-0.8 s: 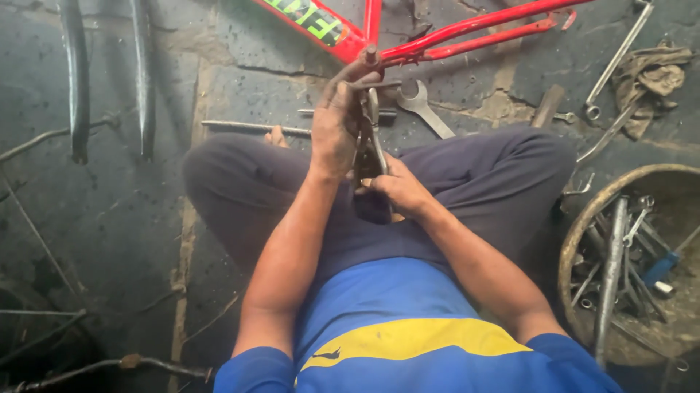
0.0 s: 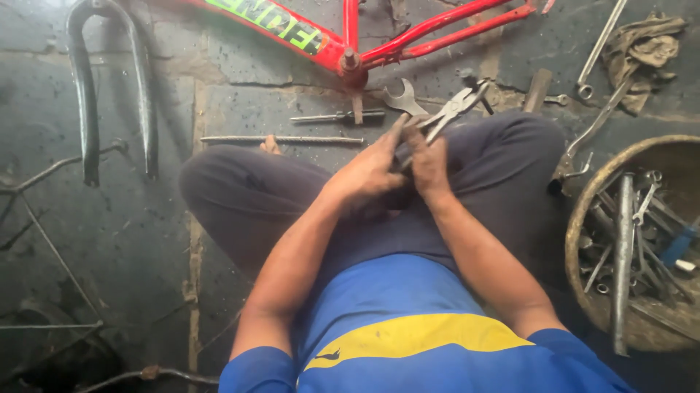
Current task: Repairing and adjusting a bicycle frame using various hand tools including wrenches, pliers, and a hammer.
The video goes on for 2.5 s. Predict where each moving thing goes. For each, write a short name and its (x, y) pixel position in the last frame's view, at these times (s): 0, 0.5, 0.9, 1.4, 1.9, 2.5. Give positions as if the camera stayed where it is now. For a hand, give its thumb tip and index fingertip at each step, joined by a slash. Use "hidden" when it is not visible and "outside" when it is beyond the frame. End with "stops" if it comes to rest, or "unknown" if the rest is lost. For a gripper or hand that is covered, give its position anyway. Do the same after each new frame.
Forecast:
metal pliers: (443, 118) (423, 107) (342, 70) (330, 71) stops
small dark metal bolt: (478, 94) (458, 87) (421, 109) (421, 106) (423, 108) (588, 136)
left hand: (405, 181)/(403, 111) (393, 140)/(385, 123) (336, 109)/(309, 90) (321, 117)/(289, 86) (319, 118)/(289, 96) (299, 104)/(291, 76)
right hand: (411, 125)/(408, 127) (386, 138)/(396, 114) (407, 112)/(413, 96) (409, 107)/(408, 98) (413, 108)/(411, 101) (592, 135)/(591, 127)

